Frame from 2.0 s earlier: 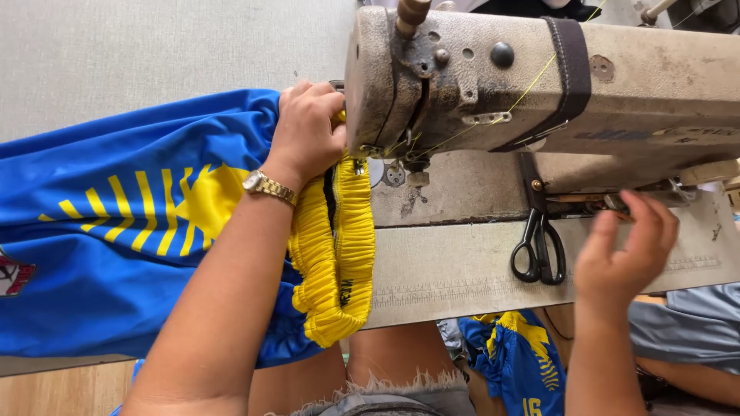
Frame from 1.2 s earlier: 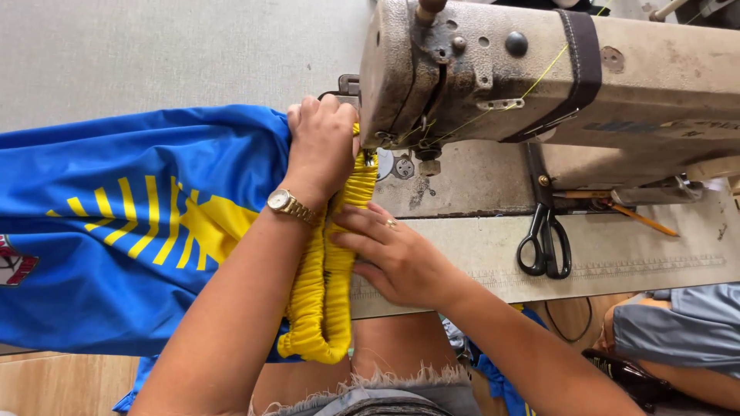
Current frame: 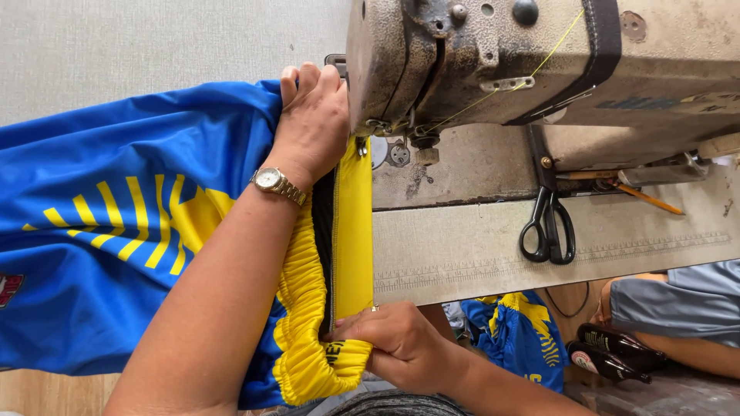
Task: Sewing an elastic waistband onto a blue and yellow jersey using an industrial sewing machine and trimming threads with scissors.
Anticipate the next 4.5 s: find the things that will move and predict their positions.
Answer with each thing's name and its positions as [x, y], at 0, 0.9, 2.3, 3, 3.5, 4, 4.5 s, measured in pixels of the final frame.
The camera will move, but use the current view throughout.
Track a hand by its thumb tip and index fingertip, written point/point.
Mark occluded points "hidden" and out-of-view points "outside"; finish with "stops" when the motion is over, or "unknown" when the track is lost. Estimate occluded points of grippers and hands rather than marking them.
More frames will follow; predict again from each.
blue and yellow jersey shorts: [162, 231] [158, 166] [179, 208] [175, 140] [125, 207] [173, 223] [186, 210]
left hand: [330, 113]/[342, 110] [345, 32]/[336, 28] [339, 86]/[339, 94] [342, 27]/[324, 21] [324, 147]/[315, 155] [333, 109]/[344, 110] [338, 91]/[342, 94]
right hand: [347, 349]/[331, 342] [360, 240]/[334, 228] [366, 369]/[362, 359] [359, 260]/[355, 258] [345, 268]/[339, 286] [360, 380]/[363, 369] [364, 340]/[370, 340]

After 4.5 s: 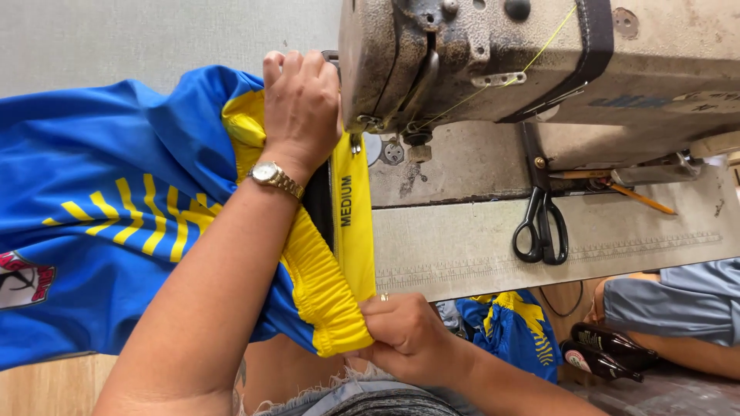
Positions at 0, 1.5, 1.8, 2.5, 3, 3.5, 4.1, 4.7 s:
blue and yellow jersey shorts: [162, 214] [146, 243] [158, 242] [158, 192] [158, 179] [152, 192] [153, 196] [212, 213]
left hand: [323, 91]/[328, 95] [342, 113]/[323, 112] [312, 104]/[326, 102] [333, 36]/[313, 36] [330, 37]/[314, 34] [328, 47]/[313, 46] [327, 51]/[311, 51] [275, 60]/[267, 46]
right hand: [345, 346]/[352, 346] [343, 355]/[342, 348] [346, 382]/[336, 370] [349, 283]/[340, 275] [361, 231]/[347, 220] [609, 199]/[623, 177] [609, 197]/[603, 185] [583, 194]/[595, 178]

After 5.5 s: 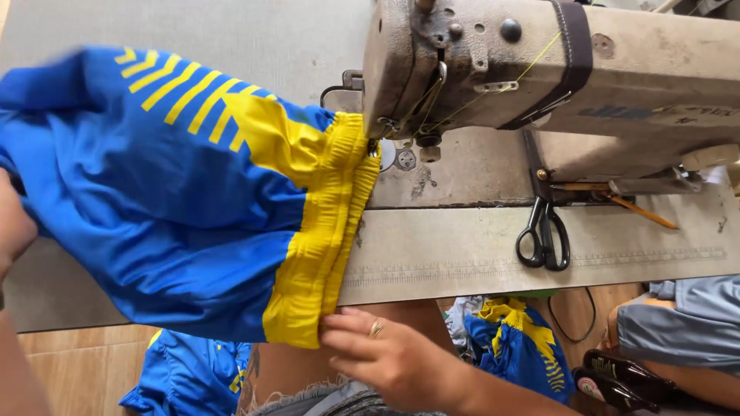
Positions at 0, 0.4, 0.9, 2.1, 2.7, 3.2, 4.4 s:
blue and yellow jersey shorts: [191, 202] [183, 197] [193, 197] [208, 186] [205, 188] [205, 187] [192, 204]
right hand: [348, 358]/[337, 354] [357, 263]/[334, 224] [355, 292]/[336, 282] [369, 283]/[341, 278] [481, 224]/[465, 214] [606, 215]/[603, 202] [357, 268]/[333, 238]

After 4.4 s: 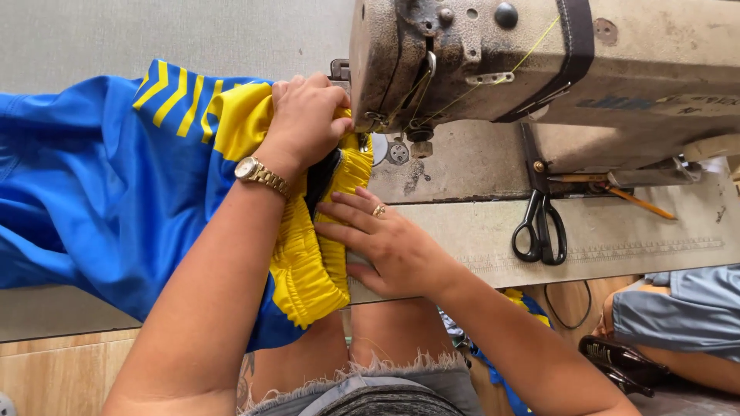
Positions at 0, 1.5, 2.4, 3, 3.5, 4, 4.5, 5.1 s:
blue and yellow jersey shorts: [173, 196] [178, 142] [181, 193] [185, 149] [159, 151] [172, 175] [180, 166] [173, 127]
left hand: [352, 122]/[347, 114] [342, 56]/[329, 54] [348, 113]/[336, 113] [345, 67]/[326, 63] [314, 88]/[327, 87] [340, 114]/[336, 119] [332, 95]/[331, 100] [327, 52]/[324, 47]
right hand: [346, 258]/[319, 229] [357, 238]/[337, 228] [351, 334]/[348, 321] [358, 254]/[349, 247] [357, 225]/[337, 212] [342, 334]/[326, 329] [346, 301]/[334, 291] [350, 234]/[339, 218]

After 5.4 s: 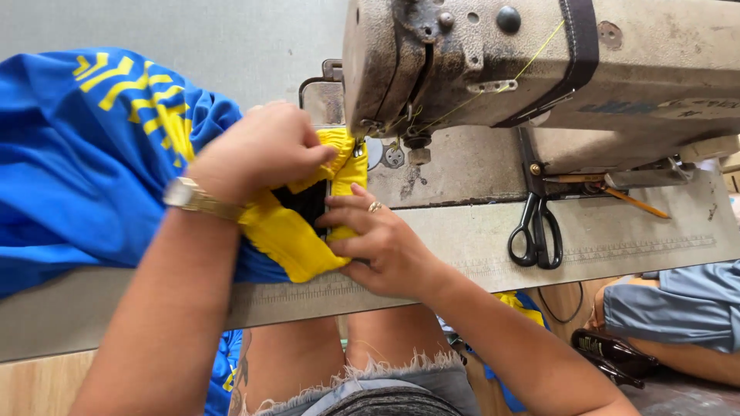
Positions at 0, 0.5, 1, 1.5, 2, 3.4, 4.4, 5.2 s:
blue and yellow jersey shorts: [121, 168] [151, 211] [161, 186] [151, 170] [151, 232] [176, 200] [161, 206] [167, 209]
left hand: [317, 153]/[314, 158] [327, 111]/[330, 125] [312, 79]/[321, 93] [311, 47]/[316, 46] [330, 122]/[331, 123] [324, 51]/[326, 52] [329, 56]/[324, 58] [333, 62]/[326, 67]
right hand: [329, 265]/[329, 252] [351, 362]/[339, 352] [352, 295]/[341, 289] [355, 238]/[348, 224] [344, 335]/[351, 351] [350, 278]/[364, 285] [604, 194]/[600, 182] [611, 193]/[606, 180]

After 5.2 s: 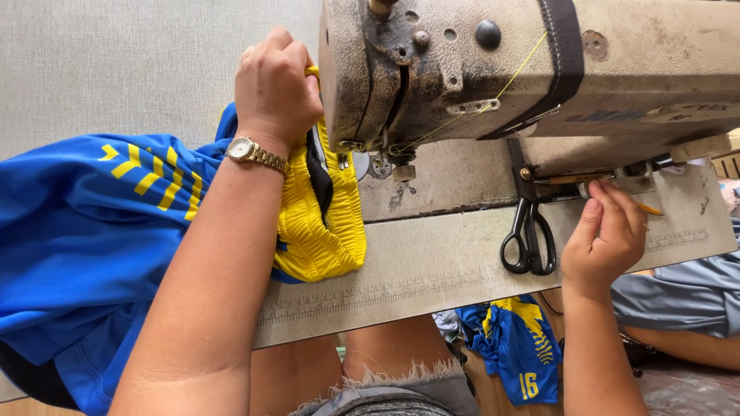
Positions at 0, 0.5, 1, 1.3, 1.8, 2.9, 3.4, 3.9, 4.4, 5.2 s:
blue and yellow jersey shorts: [139, 237] [136, 241] [130, 240] [124, 243] [129, 237] [119, 252] [101, 211] [129, 213] [140, 203] [137, 197]
left hand: [308, 73]/[300, 78] [301, 77]/[297, 81] [319, 93]/[324, 87] [316, 109]/[312, 99] [318, 112]/[318, 104] outside [290, 143]/[279, 93] [317, 110]/[316, 119] [322, 104]/[321, 113] [324, 97]/[320, 109]

